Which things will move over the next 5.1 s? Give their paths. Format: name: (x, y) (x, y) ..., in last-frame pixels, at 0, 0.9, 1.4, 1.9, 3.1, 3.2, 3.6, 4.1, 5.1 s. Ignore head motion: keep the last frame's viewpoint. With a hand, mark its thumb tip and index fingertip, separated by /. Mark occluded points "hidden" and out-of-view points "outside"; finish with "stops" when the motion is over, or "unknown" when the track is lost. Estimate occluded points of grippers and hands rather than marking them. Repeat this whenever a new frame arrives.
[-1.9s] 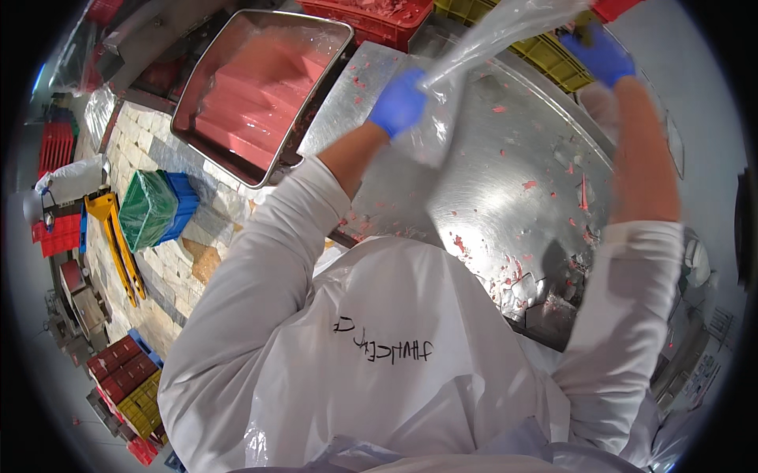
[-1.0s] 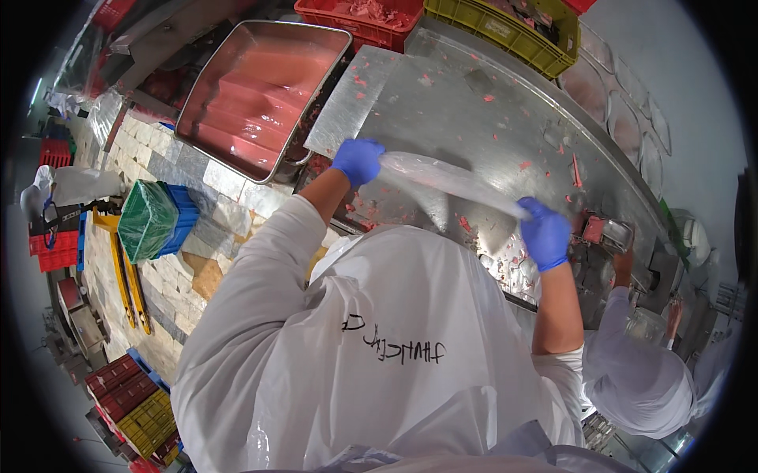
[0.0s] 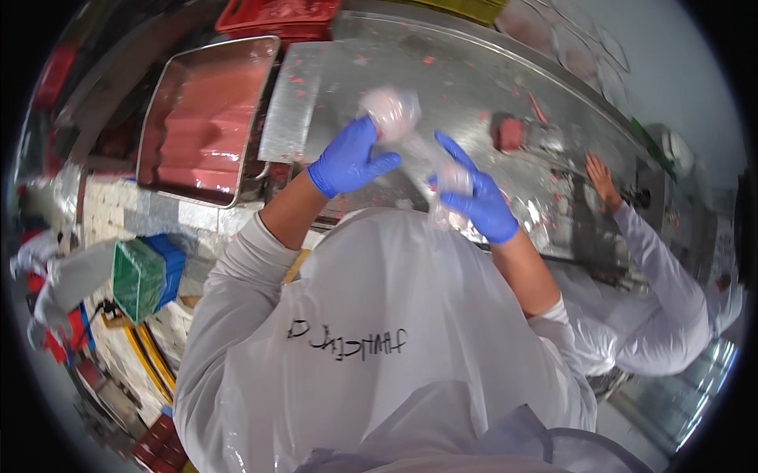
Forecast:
clear plastic bag: (403, 128) (459, 180) hidden hidden hidden hidden hidden hidden hidden
small metal plate: (547, 219) (547, 219) (547, 219) (547, 219) (547, 219) (557, 214) (536, 213) (511, 219) (491, 222)
left hand: (382, 132)/(395, 117) (442, 183)/(450, 158) (434, 176)/(442, 162) (362, 182)/(364, 179) (386, 202)/(385, 193) (393, 205)/(392, 196) (418, 195)/(416, 186) (370, 212)/(367, 203) (334, 225)/(335, 215)
right hand: (440, 202)/(435, 157) (471, 199)/(461, 173) (570, 100)/(573, 79) (501, 246)/(506, 237) (512, 224)/(525, 192) (506, 229)/(519, 203) (495, 237)/(511, 218) (496, 226)/(504, 224) (489, 219)/(504, 214)

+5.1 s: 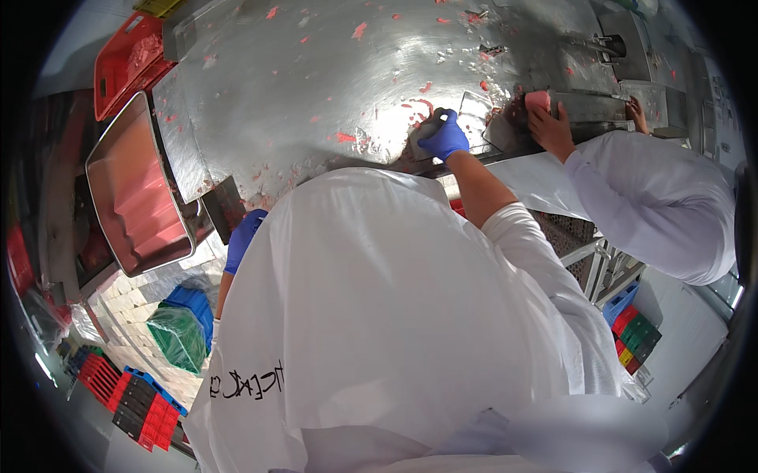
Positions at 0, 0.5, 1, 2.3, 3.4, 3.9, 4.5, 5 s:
long pink meat strip: outside outside outside outside outside (367, 118) stops
small metal plate: (424, 140) (459, 129) (436, 141) (446, 139) hidden hidden hidden hidden
small metal plate: hidden hidden hidden (260, 5) (260, 5) (255, 12) (285, 48) hidden
small metal plate: outside outside outside outside outside outside (381, 14) hidden
left hand: (267, 224)/(264, 215) (269, 219)/(266, 212) (273, 212)/(269, 211) (260, 221)/(255, 213) (261, 130)/(257, 126) (264, 17)/(241, 10) (282, 60)/(271, 42) outside
right hand: (424, 134)/(443, 119) (446, 145)/(471, 99) (429, 147)/(444, 119) (439, 136)/(446, 129) (444, 2)/outside (376, 10)/outside (384, 29)/(391, 4) outside

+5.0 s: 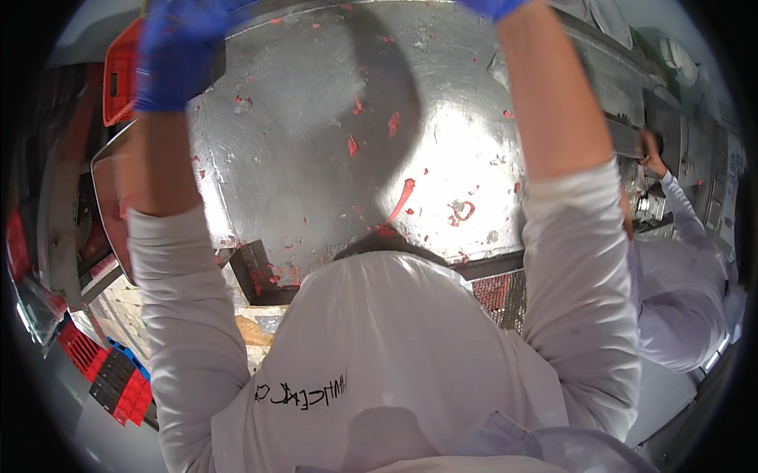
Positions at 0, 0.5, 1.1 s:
small metal scraper plate: (500, 69) (482, 96) (437, 250)
left hand: (188, 14)/(229, 5) (345, 94)/(334, 67) (322, 216)/(339, 208)
right hand: outside (483, 104)/(488, 80) (434, 256)/(432, 243)

